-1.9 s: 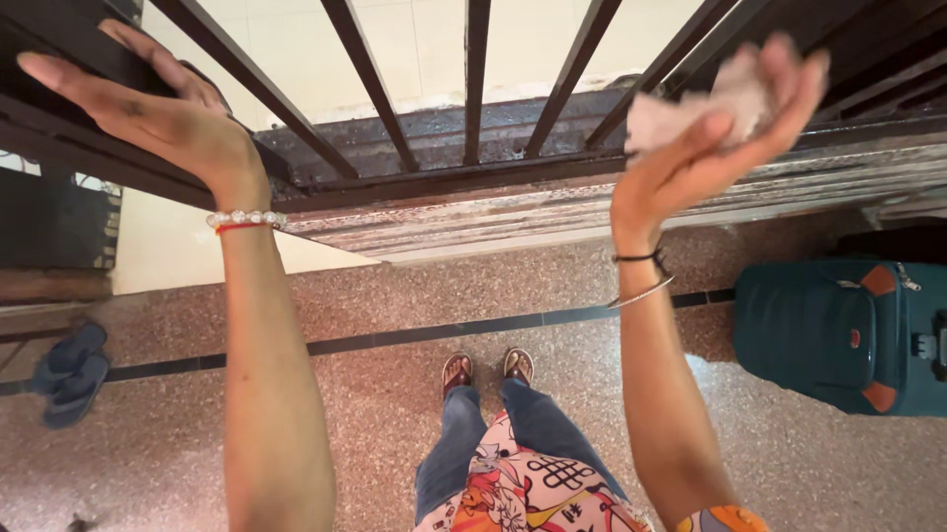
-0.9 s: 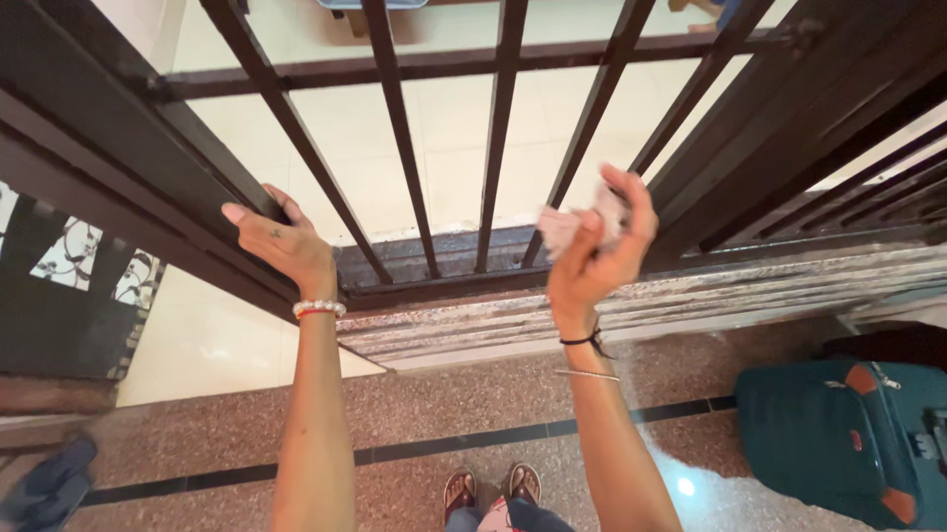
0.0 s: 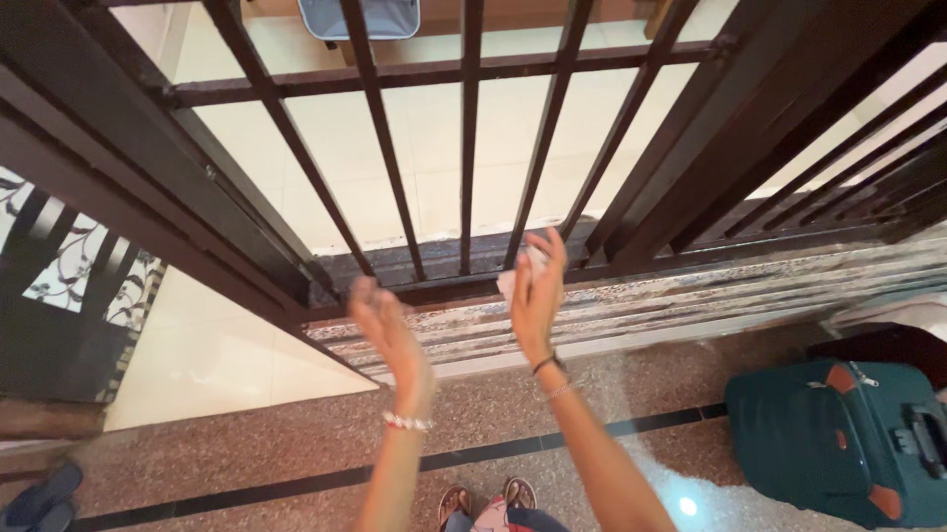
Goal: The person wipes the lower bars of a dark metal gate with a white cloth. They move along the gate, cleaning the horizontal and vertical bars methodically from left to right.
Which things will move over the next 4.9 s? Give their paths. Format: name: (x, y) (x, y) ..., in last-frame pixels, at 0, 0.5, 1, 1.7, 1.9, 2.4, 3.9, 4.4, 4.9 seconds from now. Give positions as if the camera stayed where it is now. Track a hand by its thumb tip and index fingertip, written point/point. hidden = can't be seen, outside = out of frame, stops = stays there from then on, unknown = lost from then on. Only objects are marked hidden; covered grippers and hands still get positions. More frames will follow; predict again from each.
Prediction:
white cleaning cloth: (522, 270) (424, 229) (488, 165) (471, 274) (461, 296) (409, 209) (373, 277) (252, 197) (305, 268)
left hand: (385, 289)/(369, 275) (418, 229)/(404, 212) (487, 166)/(458, 130) (476, 282)/(458, 254) (470, 282)/(439, 265) (420, 190)/(407, 167) (378, 273)/(347, 252) (272, 186)/(166, 188) (310, 264)/(260, 257)
right hand: (518, 255)/(541, 227) (596, 203)/(625, 166) (583, 185)/(558, 202) stops

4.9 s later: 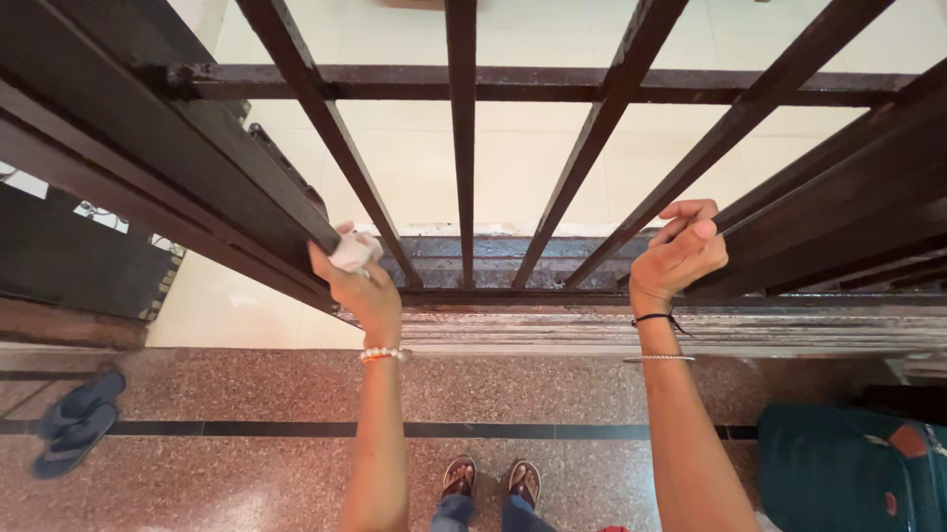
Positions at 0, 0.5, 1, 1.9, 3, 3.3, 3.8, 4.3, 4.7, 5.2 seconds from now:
white cleaning cloth: (354, 251) (387, 279) (406, 241) (483, 200) (579, 198) (545, 262) (588, 307) (662, 211) (588, 289) (619, 326)
left hand: (359, 246)/(307, 235) (406, 247)/(339, 235) (419, 232)/(381, 211) (496, 196)/(458, 158) (588, 205)/(561, 163) (549, 267)/(527, 238) (590, 302)/(569, 270) (665, 227)/(646, 188) (589, 295)/(579, 270) (621, 341)/(611, 279)
right hand: (708, 220)/(665, 219) (710, 222)/(665, 223) (718, 220)/(668, 219) (709, 215)/(666, 218) (707, 224)/(665, 225) (706, 220)/(664, 224) (706, 222)/(662, 223) (691, 218)/(667, 225) (704, 228)/(661, 228) (711, 290)/(703, 254)

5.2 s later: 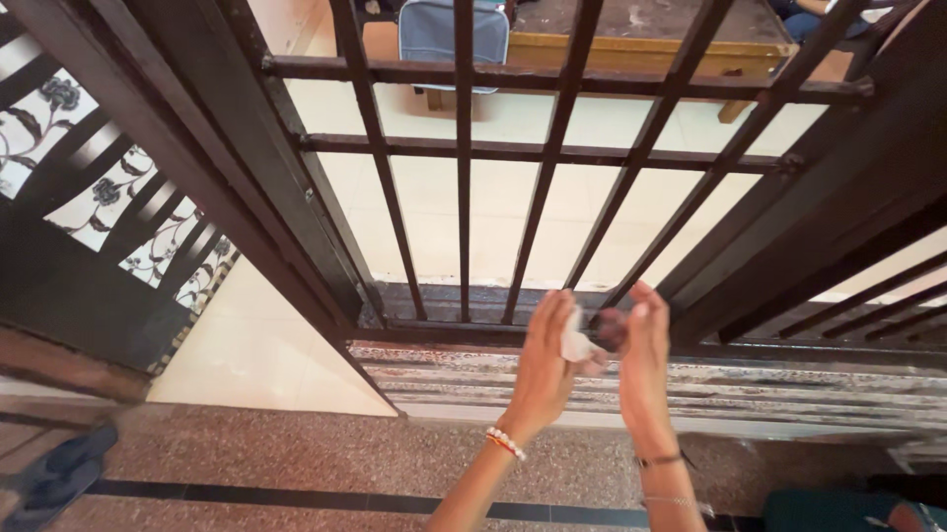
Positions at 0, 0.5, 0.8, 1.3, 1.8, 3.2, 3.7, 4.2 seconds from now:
white cleaning cloth: (580, 338) (650, 293) (633, 253) (594, 318) (732, 205) (596, 321) (596, 307) (580, 302)
left hand: (582, 353)/(572, 299) (552, 282)/(509, 244) (517, 260)/(518, 265) (507, 272)/(513, 261) (510, 271)/(515, 265) (509, 275)/(516, 259) (522, 275)/(528, 260) (526, 273)/(529, 268)
right hand: (647, 306)/(644, 283) (670, 279)/(688, 250) (634, 246)/(653, 234) (598, 310)/(617, 299) (726, 203)/(777, 190) (563, 359)/(589, 328) (557, 352)/(578, 306) (542, 362)/(560, 301)

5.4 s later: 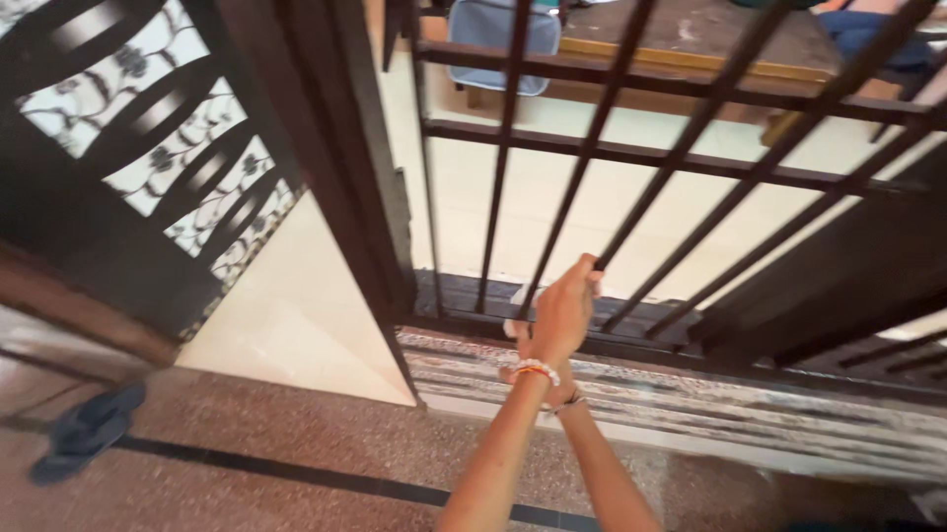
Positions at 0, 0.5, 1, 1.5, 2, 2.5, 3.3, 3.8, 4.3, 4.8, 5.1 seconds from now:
white cleaning cloth: (522, 306) (514, 314) (505, 321) (491, 308) (641, 327) (690, 375) (509, 298) (535, 330) (677, 367) (860, 397) outside
left hand: (587, 281)/(594, 265) (593, 283)/(591, 273) (586, 291)/(583, 283) (613, 301)/(614, 300) (619, 295)/(619, 295) (620, 300)/(622, 303) (618, 295)/(617, 300) (608, 294)/(601, 284) (585, 285)/(577, 276) (567, 291)/(570, 287) (565, 289)/(568, 292)
right hand: (501, 370)/(519, 321) (486, 387)/(501, 326) (472, 395)/(485, 327) (449, 381)/(459, 333) (596, 370)/(615, 342) (636, 375)/(647, 348) (452, 347)/(488, 292) (525, 372)/(506, 336) (668, 395)/(642, 355) (848, 423)/(904, 402) outside

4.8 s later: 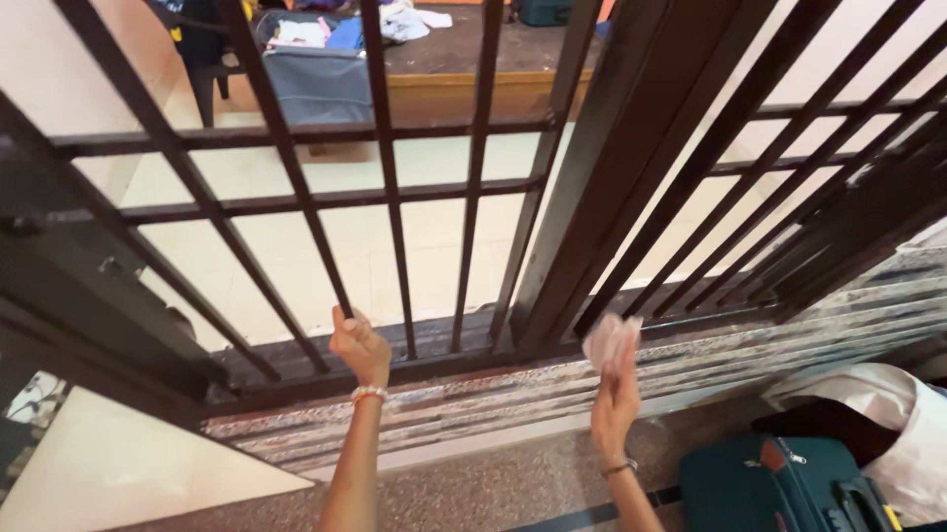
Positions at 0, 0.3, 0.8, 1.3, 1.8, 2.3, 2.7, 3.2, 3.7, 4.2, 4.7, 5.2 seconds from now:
white cleaning cloth: (608, 341) (649, 247) (572, 277) (619, 331) (695, 209) (678, 247) (675, 233) (627, 240) (646, 325) (694, 194) (623, 302) (742, 182)
left hand: (349, 316)/(359, 310) (337, 317)/(356, 316) (341, 333)/(314, 327) (632, 237)/(603, 213) (617, 209)/(597, 212) (610, 213)/(592, 216) (605, 216)/(589, 217) (606, 218)/(587, 216) (600, 220)/(581, 216) (592, 220)/(573, 221) (588, 223)/(570, 225) (582, 224)/(563, 227)
right hand: (604, 366)/(636, 337) (652, 253)/(662, 237) (569, 276)/(573, 265) (615, 342)/(616, 314) (716, 216)/(703, 180) (699, 257)/(686, 265) (672, 248)/(681, 197) (629, 244)/(629, 228) (650, 326)/(655, 302) (699, 192)/(704, 174) (636, 304)/(639, 287) (747, 190)/(764, 163)

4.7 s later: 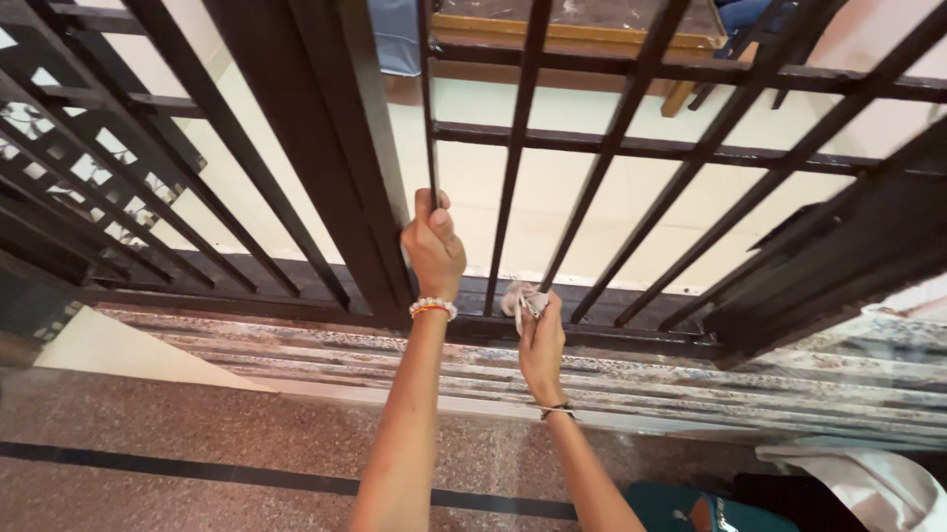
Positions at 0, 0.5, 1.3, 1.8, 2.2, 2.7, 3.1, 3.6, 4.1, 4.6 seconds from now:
white cleaning cloth: (524, 301) (639, 195) (655, 316) (676, 240) (623, 312) (800, 197) (692, 295) (742, 349) (859, 226) (710, 325)
right hand: (535, 307)/(548, 290) (635, 206)/(676, 177) (649, 316)/(668, 303) (670, 242)/(695, 233) (625, 312)/(641, 304) (789, 200)/(835, 193) (690, 295)/(712, 285) (772, 354)/(765, 336) (851, 230)/(878, 230) (710, 323)/(718, 330)

